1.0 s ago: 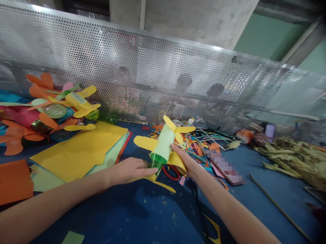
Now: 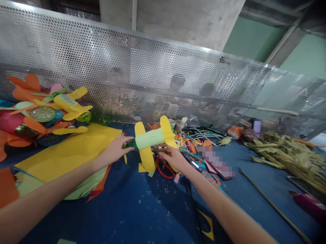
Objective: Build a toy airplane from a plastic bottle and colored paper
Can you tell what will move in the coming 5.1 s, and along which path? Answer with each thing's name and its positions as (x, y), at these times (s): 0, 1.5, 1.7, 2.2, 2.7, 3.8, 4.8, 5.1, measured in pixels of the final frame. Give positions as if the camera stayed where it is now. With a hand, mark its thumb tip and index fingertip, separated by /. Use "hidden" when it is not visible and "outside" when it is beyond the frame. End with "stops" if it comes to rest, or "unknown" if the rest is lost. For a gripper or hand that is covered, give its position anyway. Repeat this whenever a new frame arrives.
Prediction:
left hand: (134, 147)/(134, 139) (135, 150)/(134, 141) (135, 150)/(133, 141) (135, 150)/(133, 141) (136, 152)/(135, 144) (137, 155)/(134, 156) stops
right hand: (159, 154)/(157, 150) (182, 141)/(182, 138) (182, 142)/(182, 140) (180, 151)/(180, 153) (179, 159)/(182, 161) (200, 160)/(197, 157) (195, 151)/(190, 148) (193, 151)/(191, 152)

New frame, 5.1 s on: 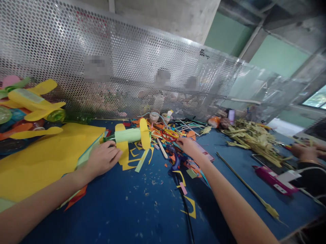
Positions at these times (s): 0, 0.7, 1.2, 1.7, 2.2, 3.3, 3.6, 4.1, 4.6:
green bottle toy airplane with yellow wings: (129, 136) (129, 136) (129, 136) (129, 136) (129, 136) (127, 149) stops
pink pen: hidden hidden hidden (179, 128) (148, 151) (135, 161) (136, 162) (134, 163) (138, 162)
left hand: (121, 153)/(119, 156) (121, 152)/(118, 156) (121, 152)/(118, 156) (120, 152)/(116, 154) (116, 153)/(121, 146) (130, 192)/(129, 174) (131, 194)/(130, 176) stops
right hand: (178, 143)/(176, 143) (178, 141)/(179, 141) (183, 138)/(185, 143) (188, 125)/(186, 128) (154, 142)/(155, 142) (131, 159)/(131, 161) (127, 157)/(133, 160) (126, 160)/(131, 163) (131, 160)/(136, 163)

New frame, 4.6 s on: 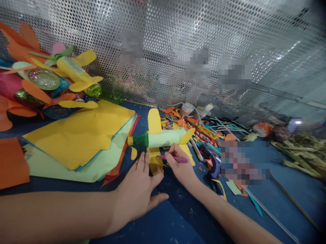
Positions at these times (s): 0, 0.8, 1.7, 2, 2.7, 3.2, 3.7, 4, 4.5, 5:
right hand: (165, 154)/(172, 159) (161, 151)/(166, 155) (160, 152)/(166, 156) (164, 147)/(168, 153) (162, 150)/(167, 154) (162, 151)/(166, 155) (161, 151)/(166, 155) (161, 151)/(166, 155) (162, 151)/(166, 156) (166, 147)/(167, 152)

